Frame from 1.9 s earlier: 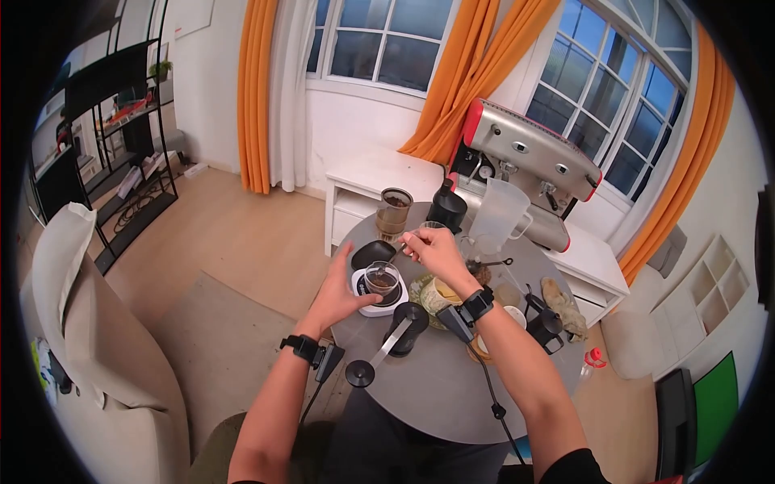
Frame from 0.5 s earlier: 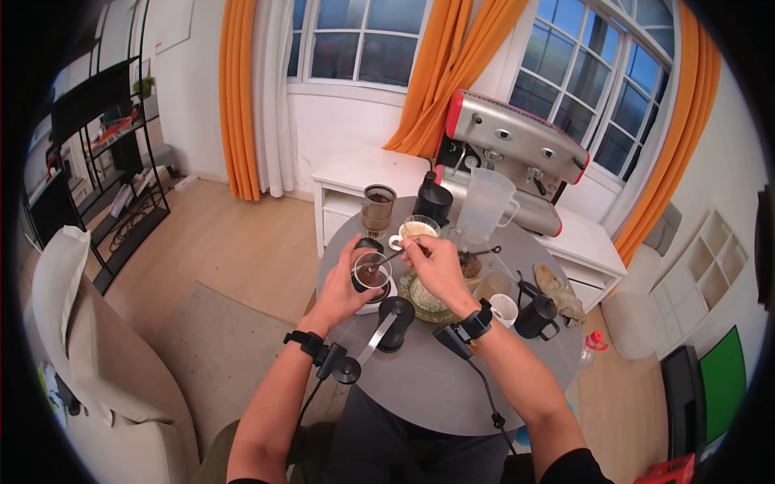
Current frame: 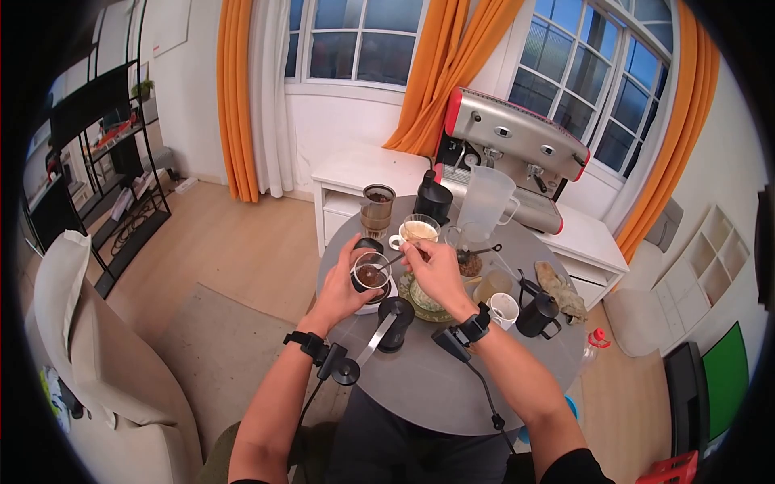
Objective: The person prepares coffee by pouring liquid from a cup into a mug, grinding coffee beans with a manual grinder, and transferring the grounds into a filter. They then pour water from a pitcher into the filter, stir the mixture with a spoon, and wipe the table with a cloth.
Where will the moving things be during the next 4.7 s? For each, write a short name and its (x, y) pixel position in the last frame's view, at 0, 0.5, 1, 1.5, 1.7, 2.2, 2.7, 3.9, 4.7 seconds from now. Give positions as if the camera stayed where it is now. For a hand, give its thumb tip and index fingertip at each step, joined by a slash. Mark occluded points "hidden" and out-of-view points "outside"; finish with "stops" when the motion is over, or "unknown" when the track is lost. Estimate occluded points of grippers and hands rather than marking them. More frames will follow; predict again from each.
small metal spoon: (389, 263) (389, 263) (391, 258) (395, 267) (394, 267) (394, 267) (395, 263) (552, 294) (381, 278)
right hand: (406, 245)/(402, 251) (406, 247)/(402, 253) (412, 248)/(407, 246) (413, 254)/(407, 258) (416, 251)/(408, 258) (411, 255)/(404, 260) (422, 252)/(412, 256) (571, 299)/(566, 295) (394, 273)/(393, 273)

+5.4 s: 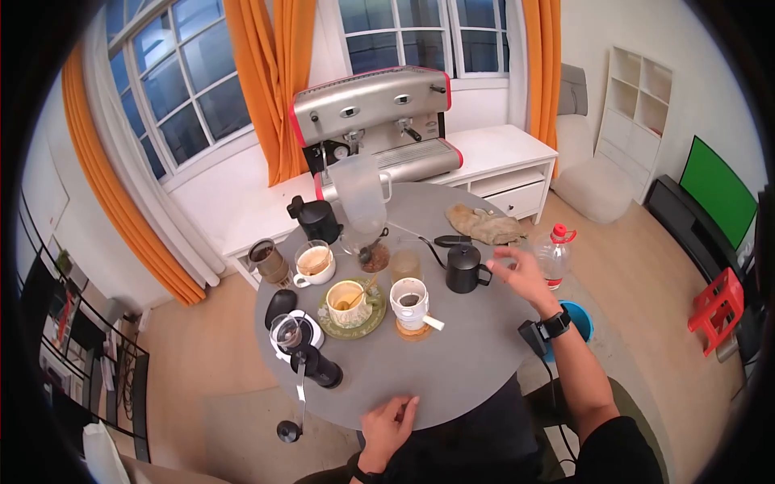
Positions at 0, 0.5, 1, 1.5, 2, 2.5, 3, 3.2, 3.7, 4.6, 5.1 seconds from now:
black gooseneck kettle: (463, 269) (465, 271) (494, 289) (504, 294) (490, 295) (485, 290) (491, 288) (481, 287) (485, 291) (489, 295) (488, 273)
left hand: (414, 400)/(409, 403) (415, 398)/(409, 403) (459, 389)/(452, 363) (502, 349)/(487, 286) (494, 355)/(476, 295) (490, 355)/(467, 294) (492, 355)/(471, 294) (490, 352)/(462, 292) (492, 357)/(465, 297) (490, 352)/(474, 295) (427, 391)/(428, 381)
right hand: (489, 263)/(495, 253) (483, 270)/(484, 291) (518, 288)/(523, 311) (536, 292)/(546, 314) (517, 284)/(534, 306) (506, 280)/(525, 297) (509, 280)/(529, 293) (501, 279)/(521, 293) (503, 283)/(526, 295) (512, 285)/(527, 304) (521, 261)/(529, 289)

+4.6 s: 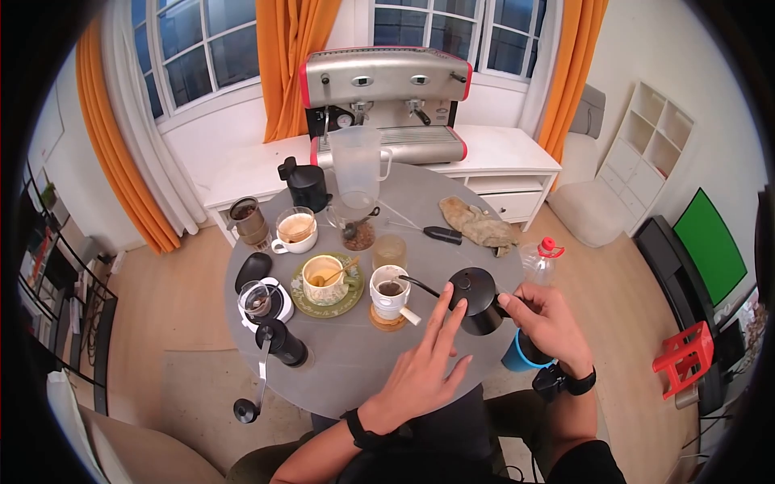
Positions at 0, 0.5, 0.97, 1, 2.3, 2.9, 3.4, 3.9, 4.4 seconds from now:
black gooseneck kettle: (476, 301) (478, 277) (456, 262) stops
left hand: (467, 361)/(463, 300) (394, 387)/(396, 377) (387, 391)/(385, 389) (387, 391)/(385, 389) (387, 390)/(382, 391) (316, 385)/(290, 383) (315, 344)/(279, 333) (314, 354)/(291, 340) (314, 348)/(293, 339)
right hand: (503, 297)/(513, 319) (514, 273)/(517, 302) (477, 261)/(475, 283) (475, 261)/(473, 284) (467, 326)/(476, 339) stops

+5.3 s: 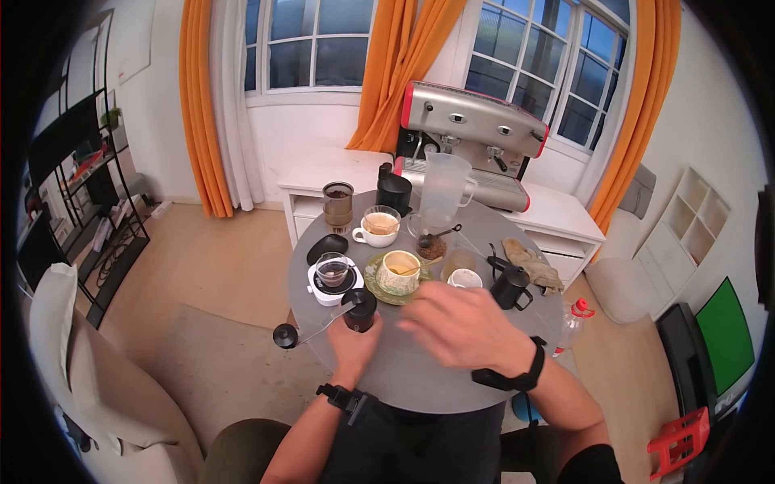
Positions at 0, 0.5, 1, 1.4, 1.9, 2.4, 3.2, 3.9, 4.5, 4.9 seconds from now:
left hand: (382, 317)/(362, 302) (379, 329)/(363, 314) (380, 321)/(369, 313) (380, 320)/(367, 313) (375, 333)/(366, 324) (379, 318)/(371, 314) (370, 319)/(363, 310) (383, 324)/(377, 320) (354, 340)/(352, 331) (380, 336)/(380, 327)
right hand: (410, 322)/(410, 313) (299, 330)/(285, 320) (363, 253)/(359, 245) (442, 326)/(438, 310) (294, 345)/(283, 333) (402, 259)/(392, 239) (300, 313)/(288, 298) (388, 254)/(384, 240) (416, 401)/(404, 387) (291, 290)/(284, 281)

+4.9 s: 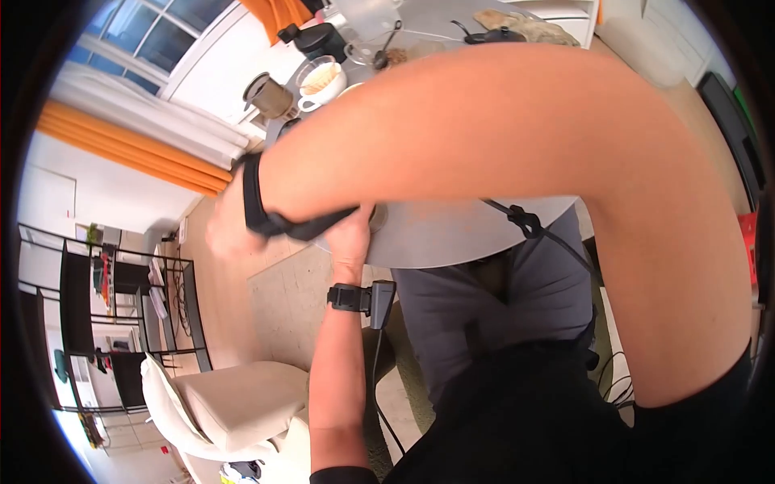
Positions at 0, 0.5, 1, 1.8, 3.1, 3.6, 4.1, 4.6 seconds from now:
black manual coffee grinder with crank: (330, 188) (329, 190) (330, 190) (329, 191) (315, 214) (315, 211) (312, 210) (324, 206)
left hand: (370, 194)/(364, 185) (368, 188)/(365, 188) (361, 197)/(354, 193) (370, 185)/(366, 189) (355, 208)/(347, 209) (355, 207)/(345, 207) (354, 212)/(343, 202) (358, 209)/(352, 208)
right hand: (242, 220)/(237, 215) (377, 100)/(354, 90) (336, 304)/(314, 289) (334, 108)/(331, 99) (244, 206)/(244, 194) (357, 124)/(342, 112) (307, 334)/(302, 326) (325, 121)/(325, 115)

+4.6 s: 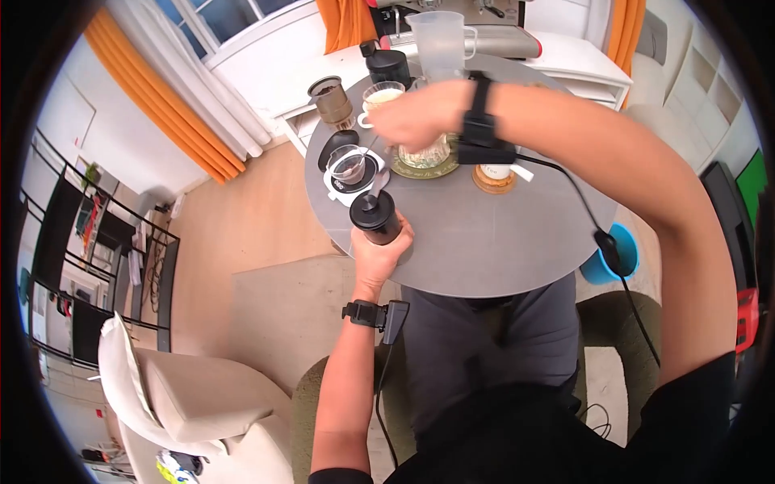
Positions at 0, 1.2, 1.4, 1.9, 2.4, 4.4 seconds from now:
left hand: (410, 229)/(405, 227) (407, 228)/(389, 212) (409, 225)/(399, 216) stops
right hand: (401, 141)/(399, 136) (314, 271)/(305, 259) (340, 153)/(343, 143) (349, 291)/(345, 281) (483, 230)/(467, 220) (397, 140)/(399, 134)

